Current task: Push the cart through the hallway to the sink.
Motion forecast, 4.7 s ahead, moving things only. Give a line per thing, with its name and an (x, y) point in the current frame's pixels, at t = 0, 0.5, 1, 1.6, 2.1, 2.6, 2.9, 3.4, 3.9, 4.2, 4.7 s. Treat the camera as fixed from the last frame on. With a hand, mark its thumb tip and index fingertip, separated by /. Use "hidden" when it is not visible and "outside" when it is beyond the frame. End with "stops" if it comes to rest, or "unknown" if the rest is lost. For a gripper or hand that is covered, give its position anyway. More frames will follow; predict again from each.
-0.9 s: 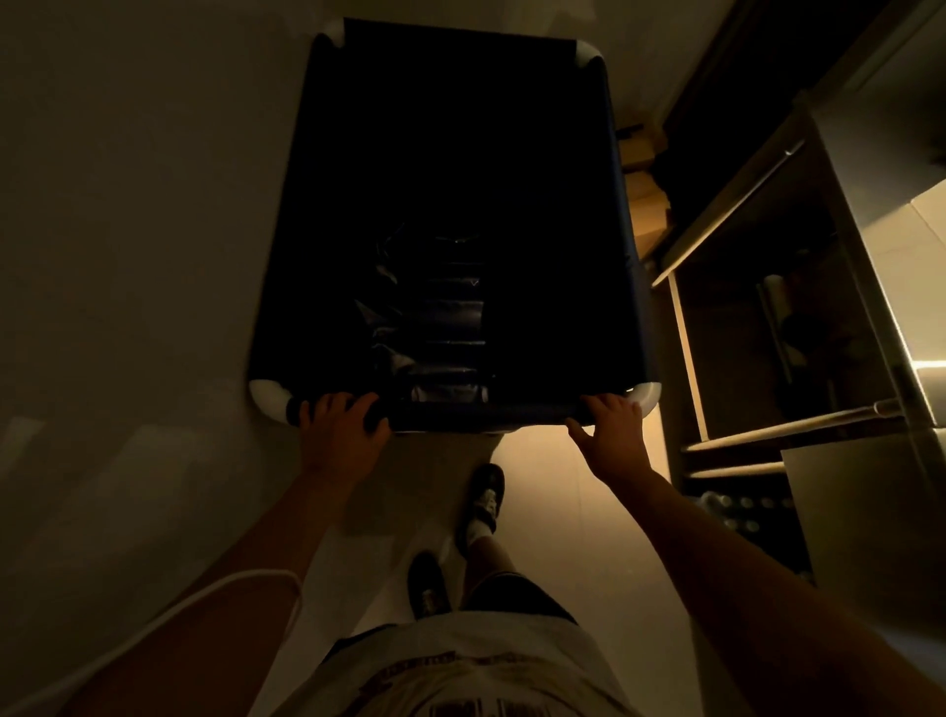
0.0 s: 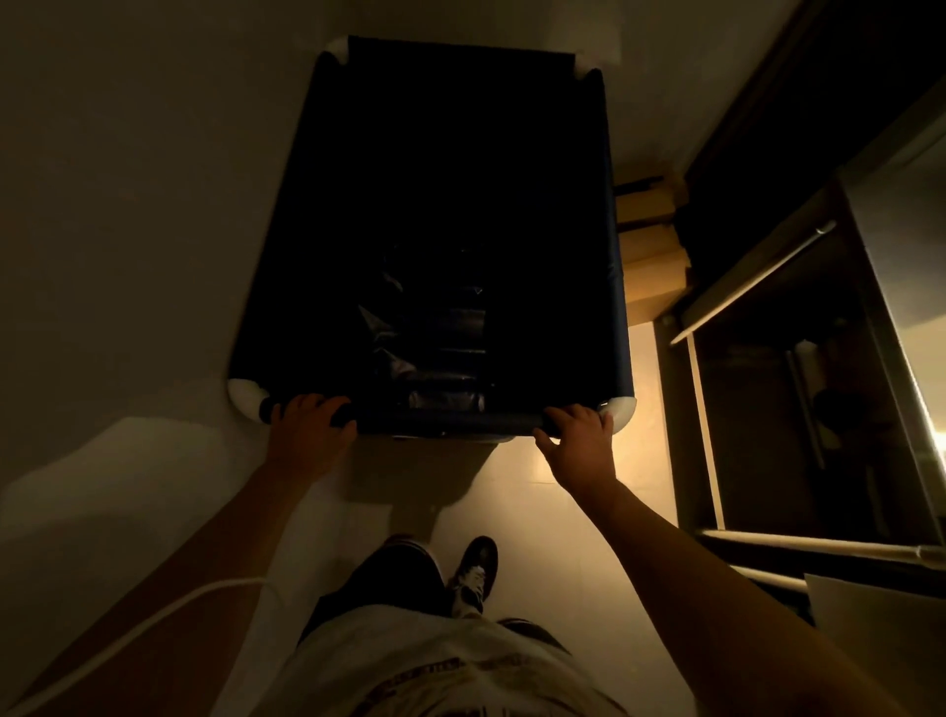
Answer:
dark blue fabric cart: (443, 244) (442, 177) (437, 134) (442, 99) (449, 90) (449, 89) (444, 85) (443, 92) (462, 89) (472, 87) (464, 89)
left hand: (353, 420)/(341, 403) (364, 352)/(354, 341) (371, 305)/(361, 299) (380, 260)/(367, 260) (383, 248)/(369, 247) (383, 247)/(370, 247) (382, 243)/(370, 241) (399, 242)/(393, 234) (464, 238)/(448, 243) stops
right hand: (538, 429)/(547, 411) (537, 357)/(545, 343) (537, 305)/(542, 294) (540, 267)/(541, 254) (543, 256)/(540, 244) (540, 250)/(537, 243) (534, 242)/(540, 235) (559, 240)/(562, 231) (578, 248)/(570, 237) stops

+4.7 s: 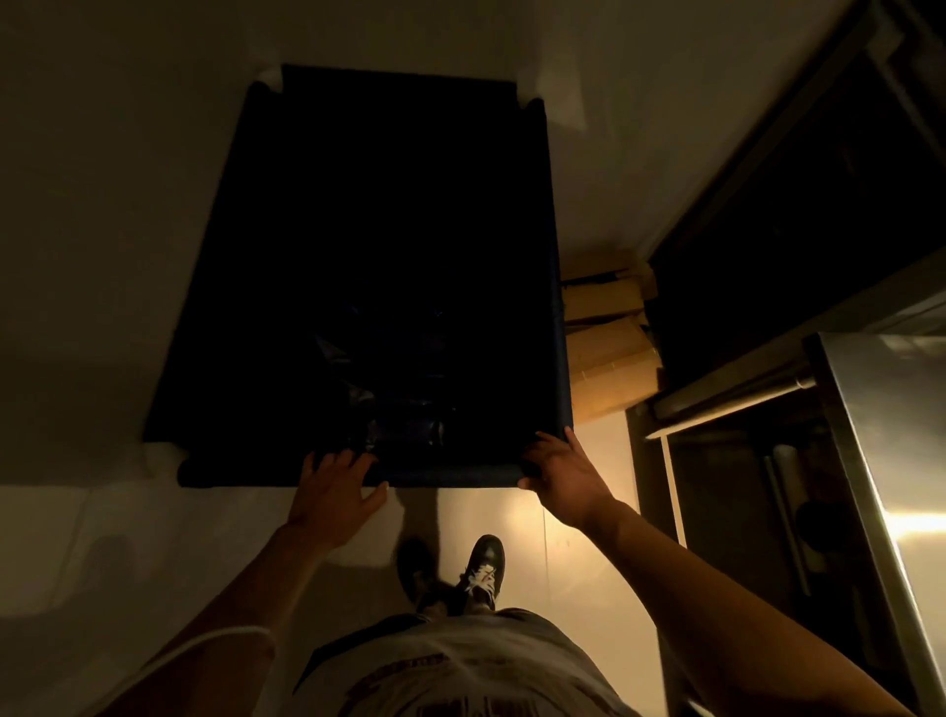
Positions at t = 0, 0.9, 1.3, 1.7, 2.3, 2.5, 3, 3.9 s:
left hand: (384, 484)/(371, 462) (369, 461)/(352, 463) (354, 459)/(349, 449) (352, 459)/(348, 451) (355, 452)/(350, 453) (359, 478)/(354, 460) (363, 486)/(351, 468) (353, 484)/(348, 466)
right hand: (523, 474)/(517, 454) (502, 449)/(501, 444) (506, 451)/(509, 446) (508, 450)/(511, 448) (496, 450)/(498, 449) (482, 480)/(488, 464) (476, 484)/(488, 466) (476, 488)/(479, 467)

